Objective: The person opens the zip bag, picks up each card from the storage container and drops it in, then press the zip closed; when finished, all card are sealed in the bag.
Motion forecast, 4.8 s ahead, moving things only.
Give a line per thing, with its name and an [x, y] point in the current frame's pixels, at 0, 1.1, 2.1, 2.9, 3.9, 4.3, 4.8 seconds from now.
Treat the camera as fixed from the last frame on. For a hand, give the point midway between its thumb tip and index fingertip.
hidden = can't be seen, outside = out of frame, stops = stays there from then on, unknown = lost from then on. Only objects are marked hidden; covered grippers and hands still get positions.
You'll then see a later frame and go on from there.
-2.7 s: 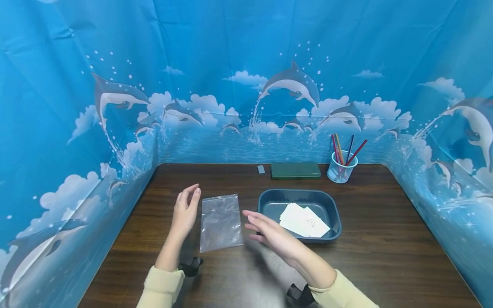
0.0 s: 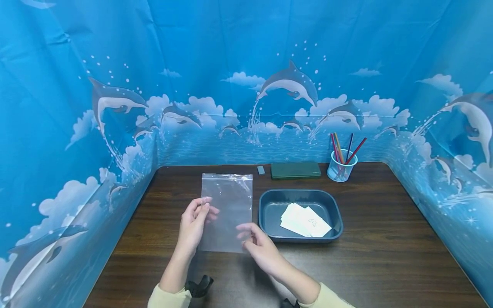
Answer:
clear plastic zip bag: [226, 213] [253, 216] [255, 198] [260, 203] [248, 212] [261, 201] [249, 214]
left hand: [204, 203] [237, 205] [263, 208] [262, 213] [269, 224] [274, 227] [262, 215]
right hand: [233, 235] [272, 202] [266, 212] [269, 214] [268, 216] [272, 215] [262, 225]

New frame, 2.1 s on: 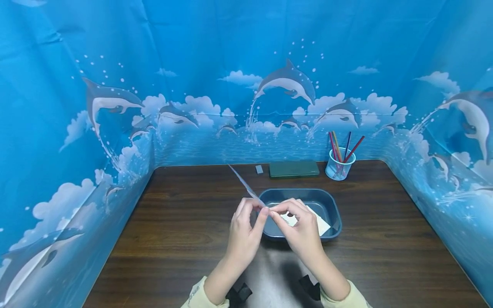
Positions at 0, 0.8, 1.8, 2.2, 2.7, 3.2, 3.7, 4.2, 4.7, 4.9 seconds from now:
clear plastic zip bag: [253, 198] [258, 203] [246, 212] [259, 201] [248, 215] [238, 215] [222, 217] stops
white card with a small drawing: [313, 222] [313, 222] [313, 222] [313, 222] [313, 222] [313, 222] [313, 222] [305, 218] [302, 218] [297, 217]
left hand: [262, 209] [261, 214] [268, 225] [273, 227] [261, 216] [251, 213] [235, 212] [235, 216] stops
right hand: [264, 212] [268, 214] [267, 217] [271, 215] [260, 226] [273, 216] [296, 217] [301, 222] [292, 221] [296, 223]

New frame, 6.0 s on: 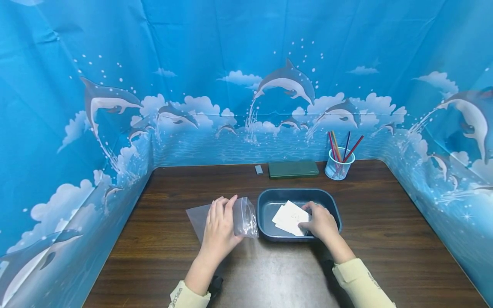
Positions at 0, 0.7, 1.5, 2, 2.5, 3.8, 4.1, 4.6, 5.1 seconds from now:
clear plastic zip bag: [223, 220] [222, 219] [225, 219] [228, 220] [231, 220] [236, 225] [227, 221] stops
white card with a small drawing: [294, 216] [295, 213] [282, 212] [270, 217] [264, 220] [247, 227] [238, 223] stops
left hand: [235, 217] [234, 216] [236, 216] [240, 216] [243, 217] [249, 221] [239, 218] stops
right hand: [296, 217] [295, 204] [289, 196] [278, 202] [272, 207] [258, 221] [282, 209] [298, 219] [295, 223]

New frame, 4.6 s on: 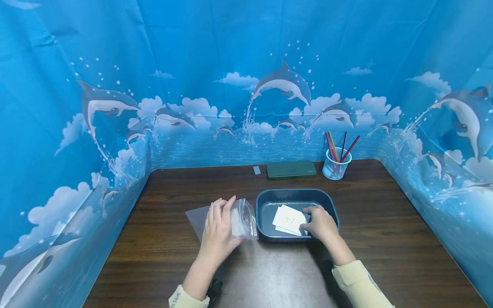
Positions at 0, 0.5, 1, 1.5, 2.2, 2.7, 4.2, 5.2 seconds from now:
clear plastic zip bag: [223, 222] [223, 222] [223, 222] [223, 222] [223, 221] [222, 220] [230, 222] [237, 225]
white card with a small drawing: [290, 220] [289, 219] [283, 222] [283, 220] [283, 207] [281, 204] [262, 219] [248, 226]
left hand: [234, 218] [235, 218] [235, 219] [234, 218] [234, 218] [234, 216] [243, 218] [251, 221]
right hand: [296, 219] [293, 223] [288, 222] [290, 213] [291, 197] [293, 194] [272, 207] [254, 219]

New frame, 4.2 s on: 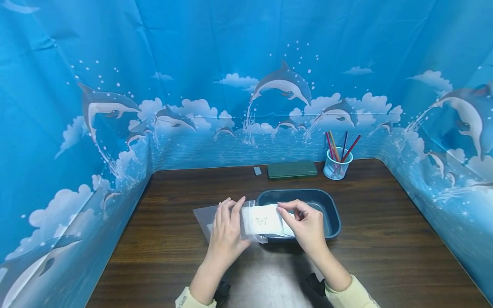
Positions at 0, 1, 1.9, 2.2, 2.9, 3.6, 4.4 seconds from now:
white card with a small drawing: [262, 220] [247, 227] hidden hidden hidden hidden hidden
plain white card: [286, 224] [286, 224] [286, 224] [285, 222] [285, 222] [285, 219] [291, 206]
right hand: [272, 208] [254, 219] [292, 219] [293, 224] [291, 226] [291, 221] [295, 197]

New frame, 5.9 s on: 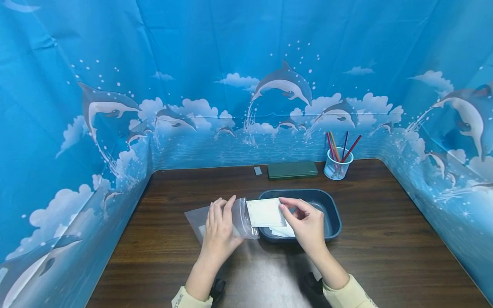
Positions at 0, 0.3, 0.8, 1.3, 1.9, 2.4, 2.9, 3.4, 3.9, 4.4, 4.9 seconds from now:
clear plastic zip bag: [223, 222] [223, 221] [226, 221] [232, 225] [235, 225] [224, 223] stops
plain white card: [266, 212] [267, 213] [263, 217] [254, 225] [242, 228] [233, 223] stops
plain white card: [286, 227] [286, 227] [286, 227] [286, 227] [286, 227] [286, 227] [286, 222] [286, 221] [286, 220] [288, 216] [288, 209]
left hand: [235, 218] [235, 217] [238, 217] [245, 220] [248, 222] [235, 219] stops
right hand: [275, 203] [277, 205] [271, 209] [258, 216] [250, 221] [278, 216] [288, 223] [290, 227] [292, 224] [292, 217] [292, 200]

